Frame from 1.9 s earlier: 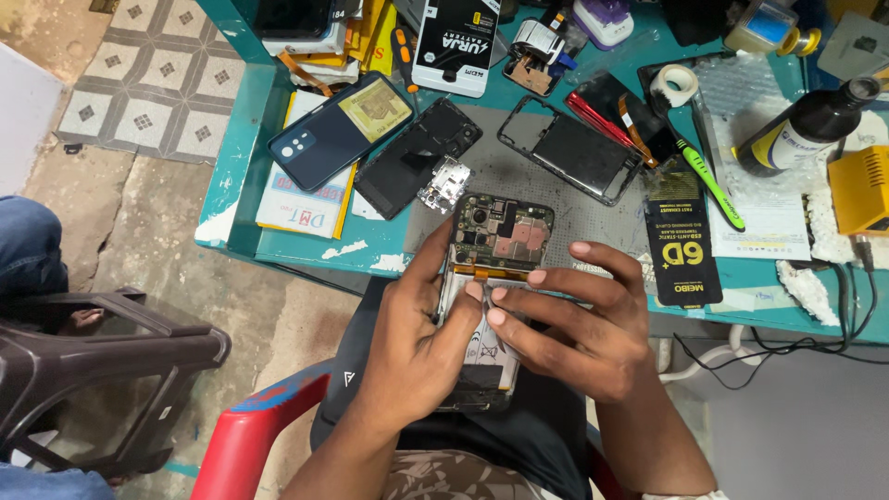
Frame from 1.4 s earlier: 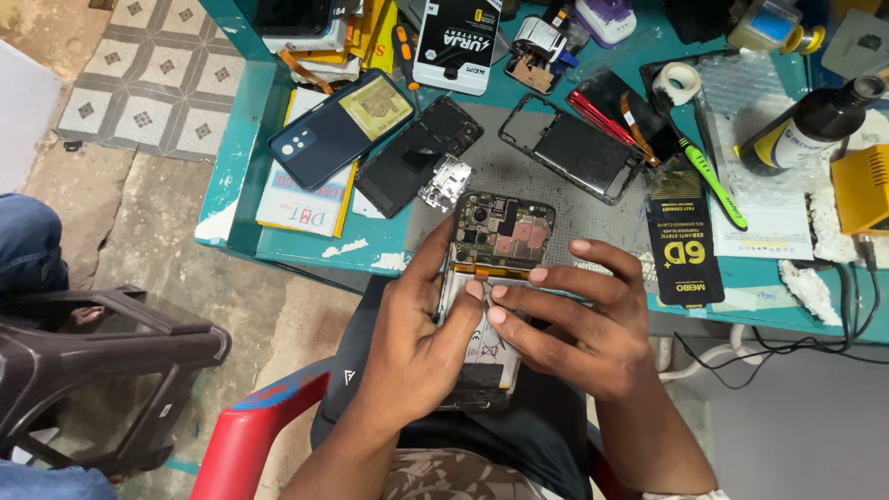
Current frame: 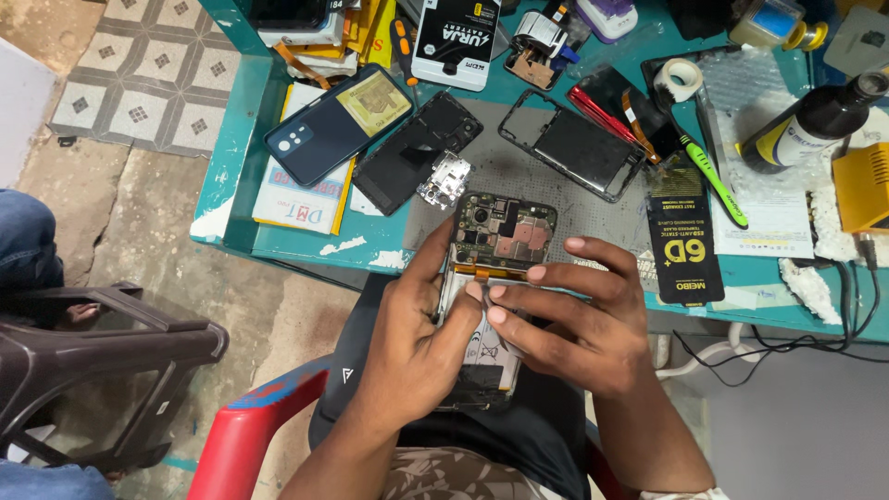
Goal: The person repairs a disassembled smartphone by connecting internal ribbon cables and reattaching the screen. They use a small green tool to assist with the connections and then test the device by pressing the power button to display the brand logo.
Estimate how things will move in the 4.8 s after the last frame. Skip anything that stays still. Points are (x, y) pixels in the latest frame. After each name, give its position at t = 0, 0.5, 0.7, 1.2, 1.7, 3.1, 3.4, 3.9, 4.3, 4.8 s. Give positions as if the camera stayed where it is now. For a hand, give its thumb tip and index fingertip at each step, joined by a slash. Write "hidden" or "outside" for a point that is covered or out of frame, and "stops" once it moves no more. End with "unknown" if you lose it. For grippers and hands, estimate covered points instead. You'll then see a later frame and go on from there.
left hand: (475, 288)/(469, 213) (480, 286)/(474, 214) (480, 288)/(474, 214) (477, 293)/(474, 213) (474, 289)/(474, 213) (472, 289)/(476, 229) stops

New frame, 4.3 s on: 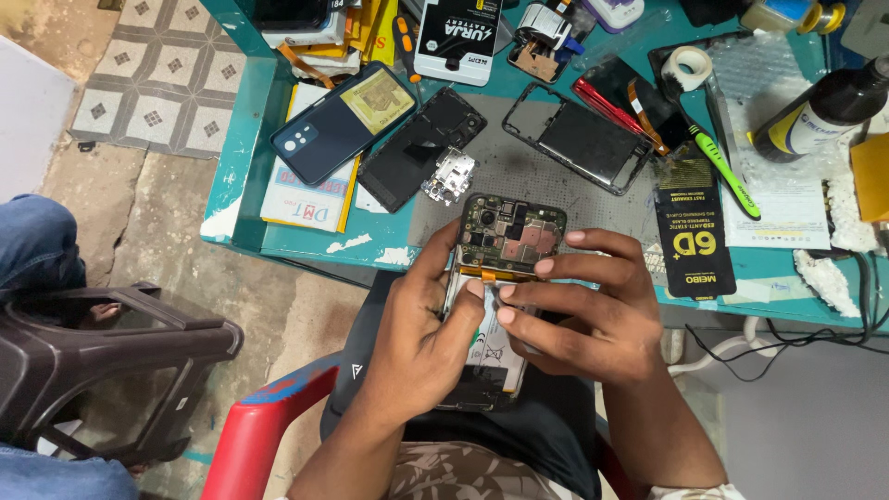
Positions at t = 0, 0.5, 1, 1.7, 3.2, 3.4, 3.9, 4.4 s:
opened smartphone with exposed battery: (497, 296) (500, 297) (499, 296) (498, 298) (513, 286) stops
dark brown bottle: (815, 115) (815, 115) (815, 115) (815, 115) (845, 112) (671, 152) (592, 158) (581, 167)
small metal blade: (495, 296) (493, 295) (494, 296) (497, 299) (598, 206) stops
left hand: (478, 284)/(481, 218) (481, 284)/(482, 218) (481, 286)/(481, 219) (480, 286)/(480, 221) (498, 261)/(505, 215) (500, 257)/(506, 208) stops
right hand: (496, 319)/(504, 316) (495, 316)/(501, 316) (494, 319)/(503, 319) (499, 314)/(506, 324) (786, 122)/(874, 84) (676, 191)/(718, 140) (609, 195)/(583, 187) (588, 212)/(559, 203)

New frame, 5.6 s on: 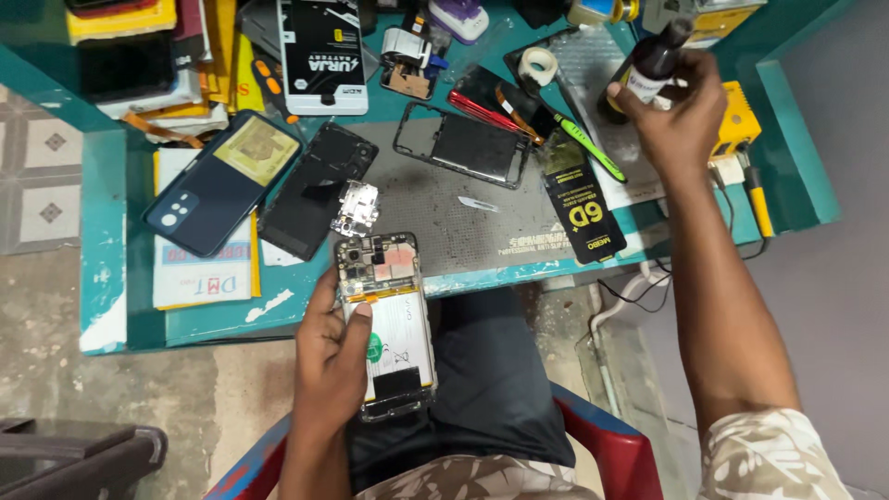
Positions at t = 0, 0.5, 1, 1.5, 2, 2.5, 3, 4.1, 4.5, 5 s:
opened smartphone with exposed battery: (388, 324) (385, 322) (389, 322) (400, 315) (407, 309) (402, 315) (414, 315) (423, 327) (405, 327) (415, 329)
dark brown bottle: (646, 74) (616, 87) stops
green-handled brush: (581, 137) (581, 137) (555, 133) (545, 259) (438, 335) (436, 339) (447, 329) (481, 323) (511, 322) (500, 326)
left hand: (369, 307)/(354, 256) (363, 304)/(373, 276) (369, 306)/(364, 256) (383, 297)/(365, 246) (394, 299)/(373, 248) (388, 304)/(370, 252) (398, 308)/(384, 258) (403, 337)/(389, 265) (391, 319)/(381, 268) (400, 326)/(381, 266)
right hand: (618, 90)/(666, 65) (620, 99)/(689, 61) (566, 131)/(562, 113) (539, 203)/(524, 177) (457, 317)/(438, 288) (455, 322)/(437, 296) (456, 331)/(432, 303) (461, 328)/(472, 313) (498, 313)/(502, 306) (485, 320)/(492, 307)

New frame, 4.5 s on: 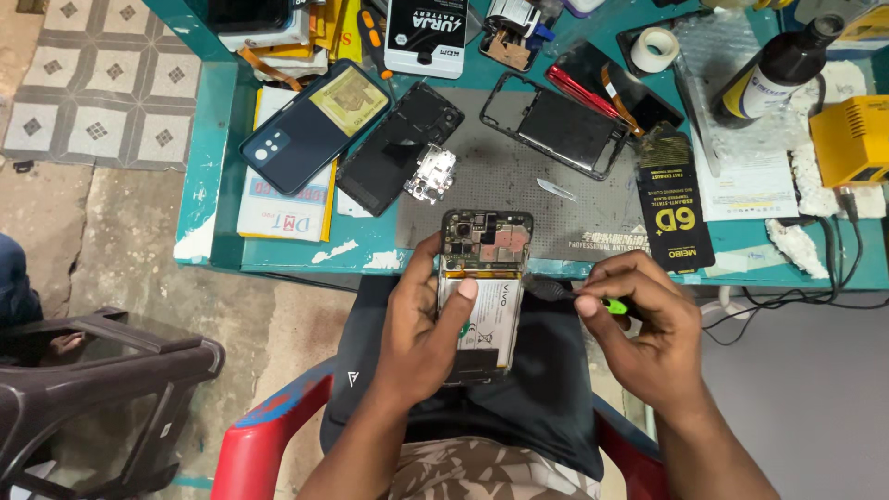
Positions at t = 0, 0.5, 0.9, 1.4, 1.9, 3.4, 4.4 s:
green-handled brush: (608, 304) (595, 308) (586, 311) (582, 310) (569, 313) (568, 307) (563, 308)
left hand: (470, 283)/(467, 233) (476, 292)/(467, 230) (479, 300)/(476, 236) (479, 303)/(476, 233) (471, 304)/(466, 238) (460, 294)/(449, 230) (463, 301)/(454, 240)
right hand: (578, 300)/(582, 294) (561, 305)/(573, 293) (546, 304)/(562, 298) (543, 307)/(556, 298) (532, 316)/(544, 306) (530, 303)/(543, 296) (526, 309)/(535, 302)

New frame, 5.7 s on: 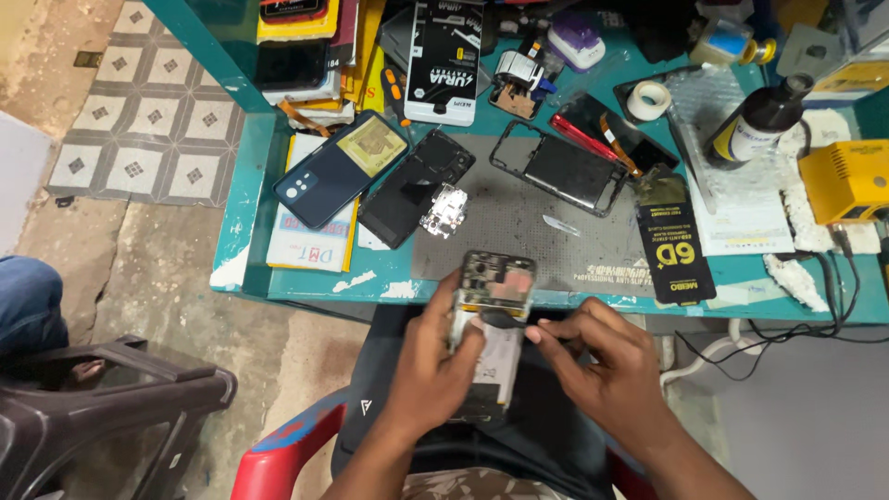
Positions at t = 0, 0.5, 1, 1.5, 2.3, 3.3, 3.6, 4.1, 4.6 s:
opened smartphone with exposed battery: (489, 332) (489, 332) (442, 307) (452, 320) (451, 327) (458, 345) (460, 342) (470, 335) (474, 341)
green-handled brush: (569, 337) (581, 331) (586, 333) (575, 331) (571, 323) (572, 321) (589, 286) (597, 244) (597, 244)
left hand: (477, 327)/(471, 271) (477, 326)/(474, 269) (423, 304)/(400, 246) (437, 318)/(414, 254) (436, 334)/(412, 262) (440, 343)/(422, 275) (440, 342)/(426, 272) (451, 317)/(454, 284) (453, 327)/(469, 297)
right hand: (534, 337)/(545, 330) (534, 338)/(544, 334) (553, 341)/(566, 331) (549, 333)/(557, 322) (545, 327)/(554, 316) (547, 325)/(556, 314) (585, 285)/(584, 267) (583, 275)/(578, 251) (495, 408)/(498, 360)

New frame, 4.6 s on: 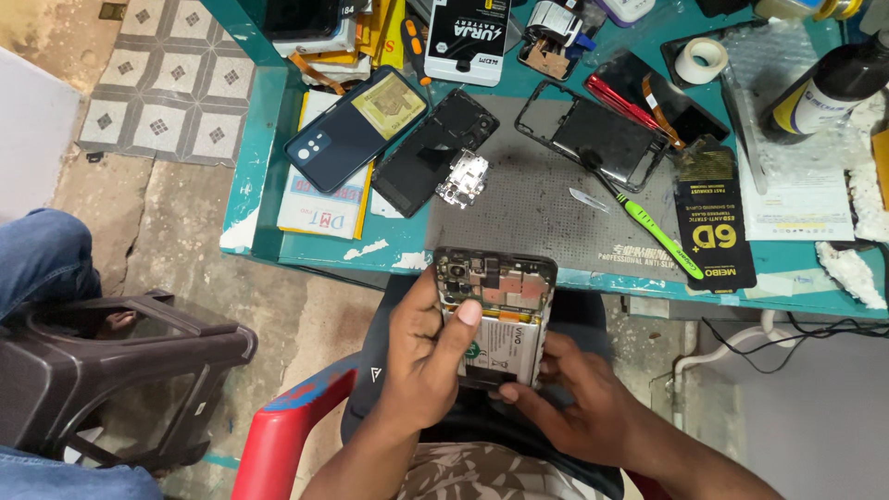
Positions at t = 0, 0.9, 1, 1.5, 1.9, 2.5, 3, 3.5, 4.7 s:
opened smartphone with exposed battery: (493, 321) (493, 322) (493, 323) (493, 321) (496, 317) (490, 295) (489, 308) (488, 311) (547, 304)
left hand: (470, 306)/(489, 274) (471, 303)/(492, 286) (472, 303)/(493, 286) (474, 302)/(488, 278) (475, 302)/(489, 279) (488, 291)/(491, 252) (500, 305)/(495, 274) (500, 301)/(493, 281) (571, 317)/(545, 299)
right hand: (512, 390)/(518, 341) (513, 392)/(519, 340) (513, 392)/(519, 340) (519, 390)/(521, 327) (523, 390)/(524, 324) (519, 370)/(512, 303) (518, 376)/(513, 317) (517, 376)/(515, 311) (577, 315)/(579, 293)

